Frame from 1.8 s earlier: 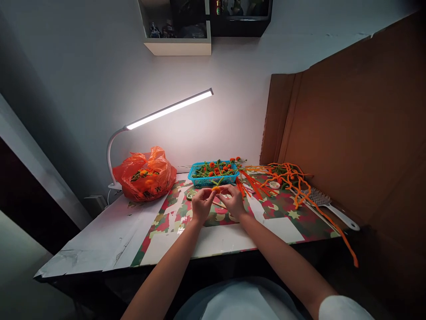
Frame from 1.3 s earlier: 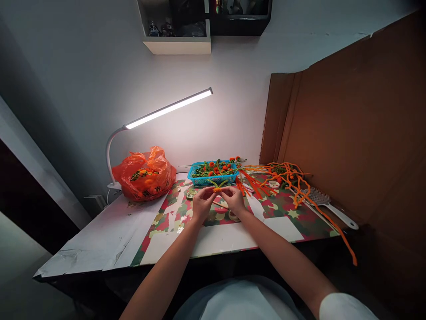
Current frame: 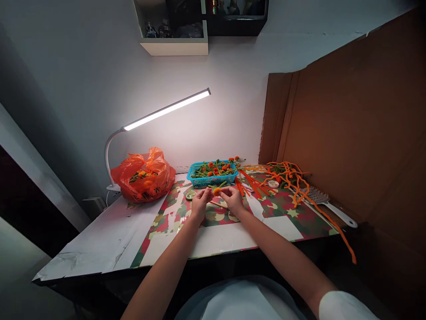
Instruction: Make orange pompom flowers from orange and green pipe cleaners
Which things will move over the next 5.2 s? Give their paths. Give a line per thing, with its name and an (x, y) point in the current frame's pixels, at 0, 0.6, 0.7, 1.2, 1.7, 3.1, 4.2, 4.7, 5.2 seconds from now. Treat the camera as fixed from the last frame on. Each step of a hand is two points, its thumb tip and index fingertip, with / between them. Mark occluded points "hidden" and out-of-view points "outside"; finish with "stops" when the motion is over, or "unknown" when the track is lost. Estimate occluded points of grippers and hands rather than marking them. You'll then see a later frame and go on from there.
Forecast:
orange pompom flower with green pipe cleaner stem: (216, 190) (216, 193) (216, 192) (217, 193) (217, 194) (225, 194) (218, 195) stops
left hand: (210, 188)/(212, 191) (215, 194)/(212, 192) (216, 194)/(214, 192) (219, 194)/(219, 197) (221, 196)/(219, 198) (226, 202)/(225, 204) (218, 194)/(217, 198) (219, 196)/(218, 200) (219, 197)/(221, 200)
right hand: (218, 192)/(219, 192) (219, 194)/(217, 191) (219, 193)/(217, 191) (217, 194)/(216, 194) (217, 197)/(216, 198) (222, 189)/(223, 194) (216, 197)/(220, 200) (218, 198)/(220, 203) (216, 201)/(219, 203)

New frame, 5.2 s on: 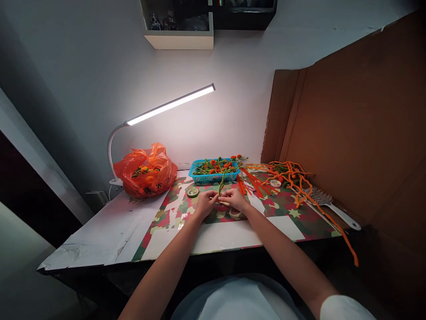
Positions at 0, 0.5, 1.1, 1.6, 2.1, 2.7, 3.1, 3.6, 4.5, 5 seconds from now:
left hand: (220, 195)/(222, 198) (221, 193)/(224, 198) (217, 189)/(216, 193) (217, 189)/(216, 190) stops
right hand: (217, 198)/(220, 200) (219, 197)/(221, 200) (220, 192)/(219, 195) (220, 191)/(219, 193) (222, 190)/(220, 192) (222, 190)/(222, 194) (218, 189)/(219, 194) (221, 187)/(221, 191) (219, 190)/(218, 194) (221, 189)/(221, 195)

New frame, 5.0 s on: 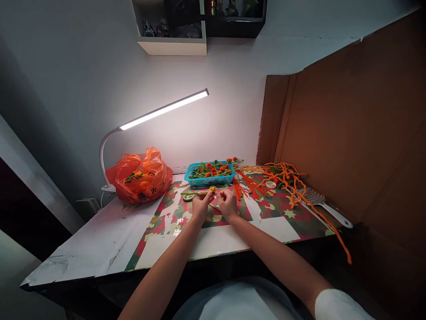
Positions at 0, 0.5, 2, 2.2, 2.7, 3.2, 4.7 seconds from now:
orange pompom flower with green pipe cleaner stem: (212, 190) (213, 192) (218, 195) (217, 196) (217, 198) (217, 197) (213, 189)
left hand: (213, 191)/(212, 193) (214, 192)/(212, 194) (215, 197)/(215, 198) (217, 199)/(216, 199) (217, 202)/(219, 204) (218, 202)/(219, 202) (213, 190)/(214, 194)
right hand: (217, 192)/(217, 199) (216, 195)/(217, 202) (213, 199)/(216, 201) (212, 201)/(218, 205) (213, 206)/(220, 207) (214, 205)/(221, 205) (213, 192)/(215, 197)

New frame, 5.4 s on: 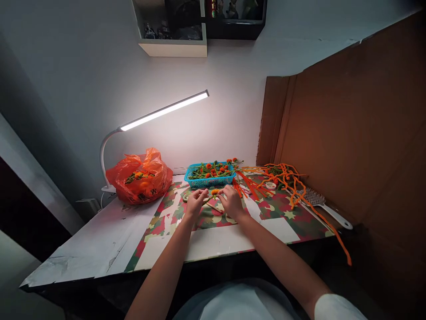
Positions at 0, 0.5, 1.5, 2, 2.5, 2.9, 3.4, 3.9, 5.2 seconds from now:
left hand: (208, 190)/(208, 195) (214, 196)/(213, 201) (215, 199)/(212, 204) (216, 198)/(215, 202) (216, 193)/(216, 200) (217, 197)/(217, 193) (215, 196)/(211, 195) (214, 196)/(214, 194) (216, 197)/(216, 194)

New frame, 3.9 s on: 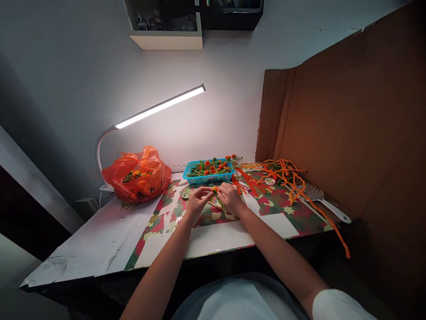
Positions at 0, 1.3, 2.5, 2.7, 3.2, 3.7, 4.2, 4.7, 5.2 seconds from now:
left hand: (213, 193)/(213, 191) (214, 194)/(214, 191) (217, 197)/(215, 200) (214, 194)/(215, 196) (215, 194)/(215, 196) (211, 192)/(212, 191) (211, 191)/(210, 190) (211, 192)/(211, 193) (211, 191)/(211, 195)
right hand: (218, 192)/(219, 197) (215, 192)/(214, 194) (213, 201)/(218, 202) (212, 197)/(216, 200) (215, 196)/(217, 199) stops

